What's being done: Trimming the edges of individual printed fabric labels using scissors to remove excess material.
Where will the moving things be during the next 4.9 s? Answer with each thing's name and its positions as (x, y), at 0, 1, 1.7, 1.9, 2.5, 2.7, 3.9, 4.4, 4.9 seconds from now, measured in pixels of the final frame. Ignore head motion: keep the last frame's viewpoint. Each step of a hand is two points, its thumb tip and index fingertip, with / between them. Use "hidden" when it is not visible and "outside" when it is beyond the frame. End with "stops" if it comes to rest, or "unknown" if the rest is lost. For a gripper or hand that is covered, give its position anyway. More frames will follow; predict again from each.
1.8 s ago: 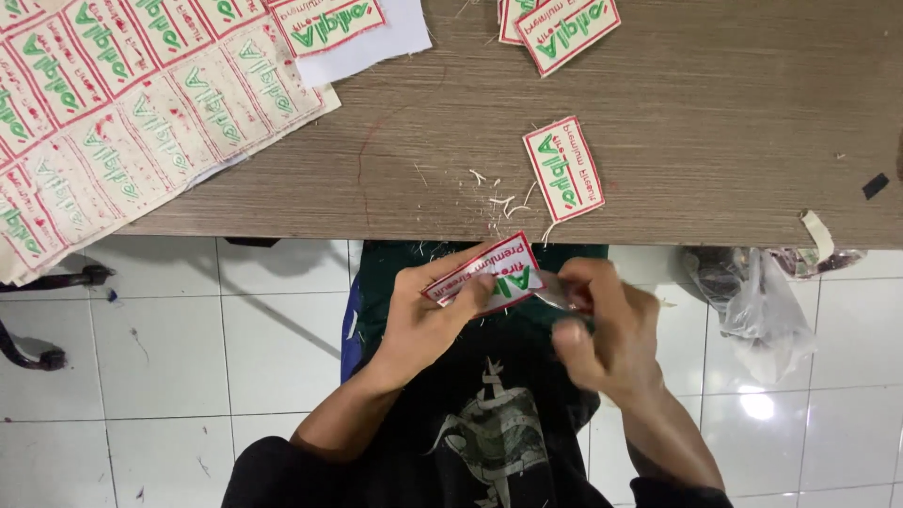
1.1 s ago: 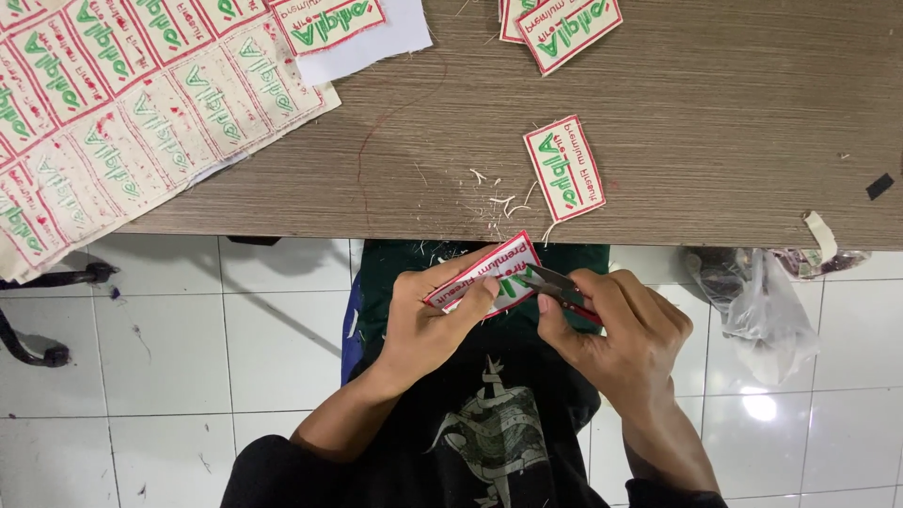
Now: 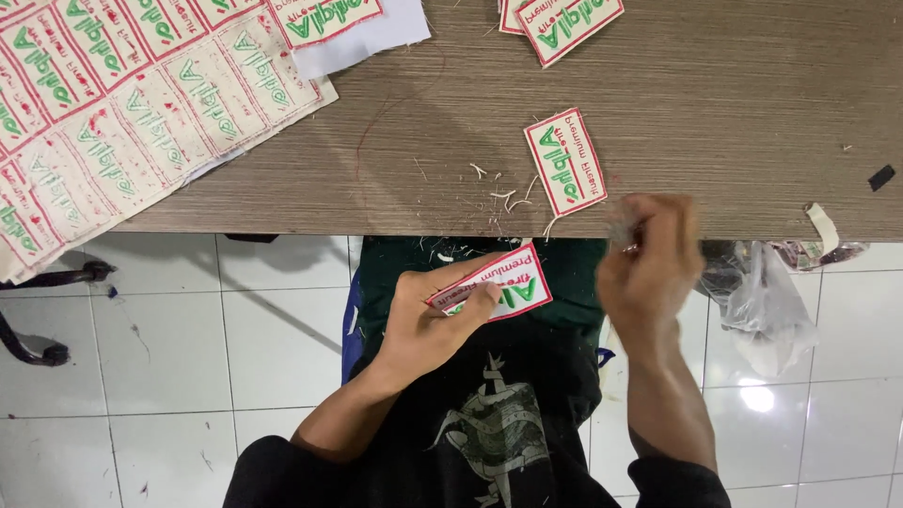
red-bordered Alpha fabric label: (494, 286) (497, 279) (498, 278) (492, 262) (484, 268) (486, 268) (484, 261) (508, 270) (539, 251)
red-handled thread snips: (625, 236) (601, 278) (564, 282) (624, 336) (558, 281) (559, 281) (562, 273) (587, 278) (621, 249)
left hand: (493, 289)/(506, 262) (502, 282)/(515, 251) (503, 282)/(515, 249) (486, 268)/(495, 236) (496, 269)/(505, 240) (496, 270)/(506, 242) (496, 258)/(507, 235) (500, 261)/(504, 237) (510, 284)/(510, 272)
right hand: (627, 210)/(617, 214) (562, 260)/(556, 263) (556, 268)/(541, 268) (578, 325)/(572, 338) (541, 280)/(565, 270) (538, 285)/(560, 275) (542, 275)/(567, 267) (541, 268)/(548, 277) (585, 242)/(579, 257)

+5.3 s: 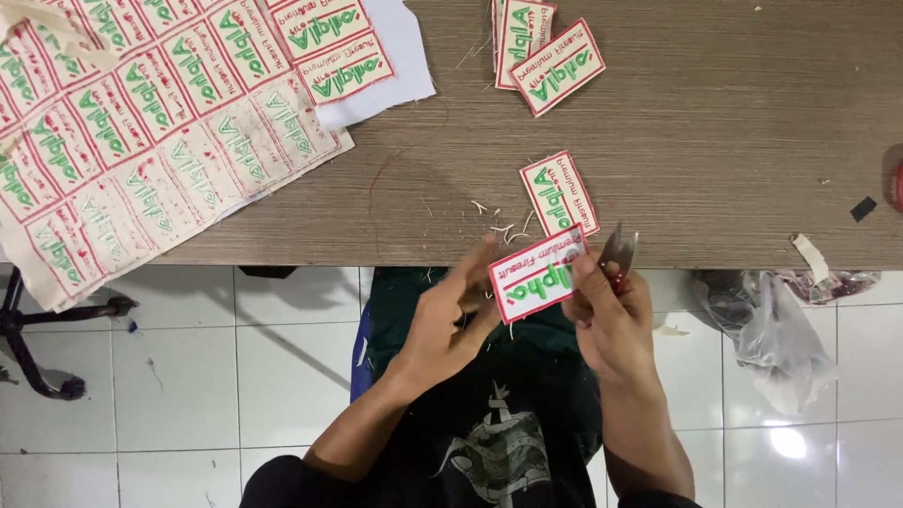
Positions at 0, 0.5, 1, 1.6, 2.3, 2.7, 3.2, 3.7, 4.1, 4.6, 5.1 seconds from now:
red-bordered Alpha fabric label: (540, 275) (521, 329) (518, 337) (507, 280) (520, 304) (514, 295) (507, 300) (499, 292) (498, 300) (493, 308) (508, 307)
red-handled thread snips: (617, 262) (546, 302) (529, 314) (610, 290) (605, 303) (555, 295) (560, 296) (554, 295) (553, 298) (562, 310) (545, 309)
left hand: (504, 307)/(490, 235) (501, 309)/(507, 297) (506, 310)/(508, 305) (491, 323)/(500, 323) (497, 312)/(503, 273) (499, 289)/(507, 270) (501, 298)/(509, 263) (500, 280)/(505, 262) (504, 284)/(512, 264) (501, 288)/(511, 274) (497, 297)/(480, 244)
right hand: (584, 257)/(576, 275) (550, 309)/(539, 304) (536, 311)/(528, 332) (591, 309)/(582, 307) (544, 296)/(574, 318) (537, 293)/(561, 279) (536, 292)/(568, 285) (533, 289)/(564, 287) (534, 295)/(564, 285) (539, 314)/(575, 300) (524, 308)/(557, 301)

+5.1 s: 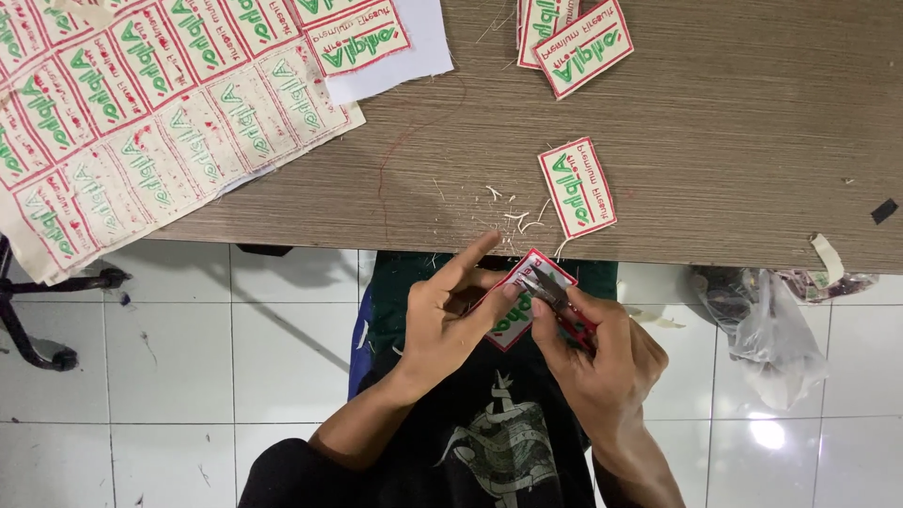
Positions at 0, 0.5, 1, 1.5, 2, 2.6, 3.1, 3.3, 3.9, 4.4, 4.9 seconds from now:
red-bordered Alpha fabric label: (522, 301) (526, 294) (525, 309) (524, 304) (517, 313) (516, 313) (522, 314) (520, 318) (534, 301) (584, 248) (560, 246)
red-handled thread snips: (560, 303) (559, 315) (556, 307) (598, 291) (581, 307) (561, 298) (572, 325) (568, 317) (602, 300) (667, 261) (623, 265)
left hand: (512, 290)/(496, 234) (508, 281)/(496, 232) (512, 291)/(501, 231) (509, 283)/(496, 225) (514, 276)/(526, 277) (514, 280)/(527, 275) (516, 280)/(524, 281) (520, 284)/(532, 282) (504, 283)/(525, 259) (437, 236)/(432, 201) (544, 269)/(552, 267)
right hand: (538, 302)/(573, 296) (544, 313)/(568, 304) (534, 305)/(563, 299) (580, 296)/(609, 283) (561, 307)/(589, 297) (541, 301)/(572, 286) (550, 321)/(579, 311) (546, 314)/(573, 304) (574, 283)/(571, 282) (640, 252)/(625, 259) (601, 259)/(587, 264)

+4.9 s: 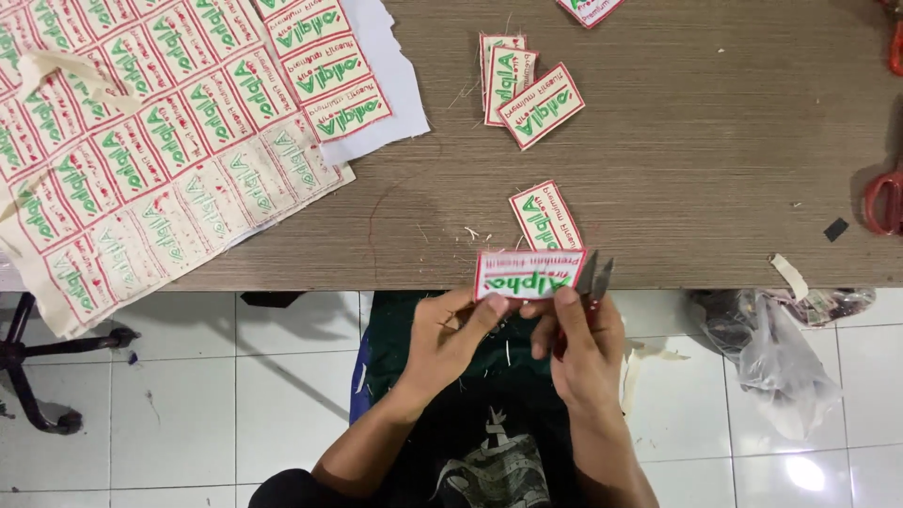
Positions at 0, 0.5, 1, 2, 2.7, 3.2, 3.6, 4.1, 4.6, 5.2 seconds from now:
red-bordered Alpha fabric label: (531, 275) (511, 272) (497, 286) (501, 296) (491, 295) (498, 295) (499, 295) (498, 291) (500, 308) (500, 314)
red-handled thread snips: (590, 289) (577, 304) (564, 314) (555, 316) (558, 337) (543, 331) (517, 365) (533, 373) (535, 313) (534, 318)
left hand: (515, 295)/(522, 294) (494, 282)/(500, 283) (472, 294)/(480, 282) (498, 313)/(499, 302) (485, 312)/(481, 326) (475, 314)/(484, 326) (475, 311)/(489, 321) (474, 303)/(492, 319) (481, 307)/(498, 315) (480, 311)/(489, 299)
right hand: (570, 286)/(559, 290) (547, 297)/(541, 310) (547, 314)/(575, 306) (534, 320)/(568, 312) (536, 336)/(566, 323) (524, 330)/(555, 328) (479, 373)/(518, 309) (522, 401)/(523, 344) (519, 318)/(543, 308) (515, 326)/(545, 317)

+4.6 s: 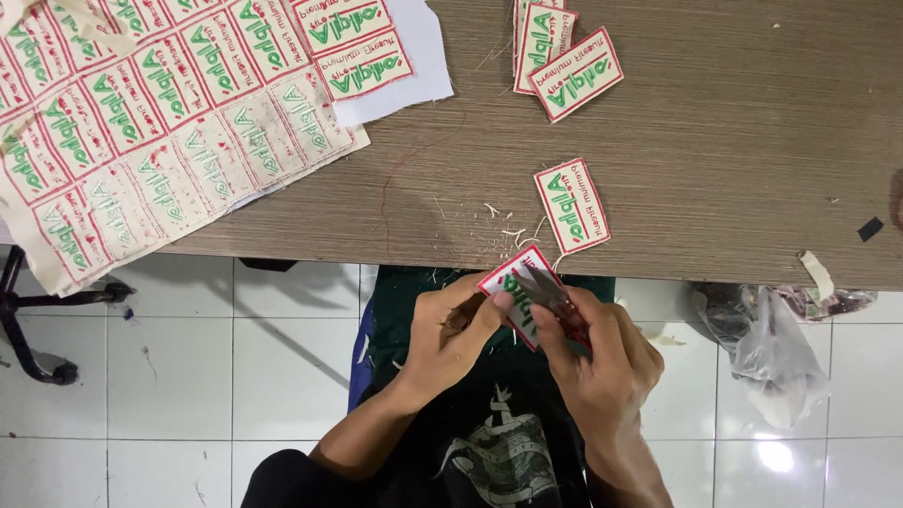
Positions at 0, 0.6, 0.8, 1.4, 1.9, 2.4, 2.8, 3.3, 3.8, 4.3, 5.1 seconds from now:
red-bordered Alpha fabric label: (525, 296) (523, 301) (521, 303) (518, 306) (513, 311) (519, 309) (518, 305) (525, 316) (519, 308) stops
red-handled thread snips: (559, 302) (555, 307) (555, 310) (551, 314) (547, 318) (554, 321) (557, 310) (559, 300) (556, 311) (545, 302) (553, 313)
left hand: (507, 294)/(522, 302) (502, 297)/(511, 284) (492, 295)/(508, 291) (495, 296)/(512, 288) (490, 297)/(505, 295) (496, 291)/(510, 294) (496, 294)/(508, 284) (508, 297)/(519, 293) (497, 298)/(511, 288) stops
right hand: (541, 306)/(567, 297) (536, 313)/(567, 305) (533, 318)/(564, 309) (530, 319)/(558, 307) (523, 325)/(550, 314) (532, 318)/(557, 314) (534, 316)/(566, 310) (561, 302)/(553, 312) (535, 317)/(564, 311) (536, 310)/(542, 317) (538, 318)/(557, 317)

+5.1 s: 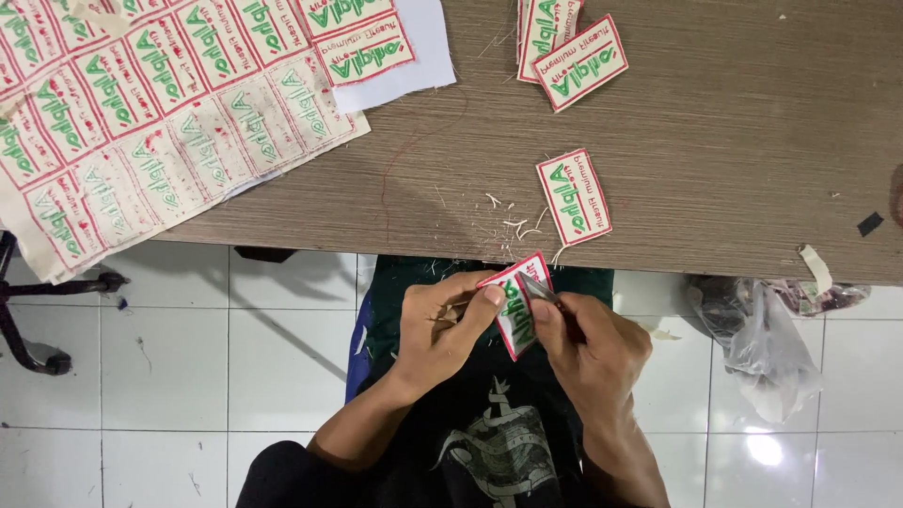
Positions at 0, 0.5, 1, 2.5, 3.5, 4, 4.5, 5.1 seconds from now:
red-bordered Alpha fabric label: (519, 305) (526, 302) (529, 304) (521, 315) (520, 317) (541, 287) (524, 249) (508, 265)
red-handled thread snips: (555, 303) (555, 296) (561, 310) (550, 305) (578, 304) (591, 295) (585, 290) (582, 299)
left hand: (497, 289)/(512, 284) (504, 289)/(520, 284) (505, 295)/(518, 279) (503, 293)/(515, 289) (499, 295)/(509, 286) (499, 302)/(517, 268) (507, 283)/(517, 305) (520, 294)/(520, 274)
right hand: (540, 308)/(558, 307) (552, 305)/(559, 305) (540, 317)/(568, 314) (538, 317)/(557, 311) (557, 317)/(557, 304) (559, 288)/(552, 310) (556, 278)/(544, 285) (546, 282)/(539, 295)

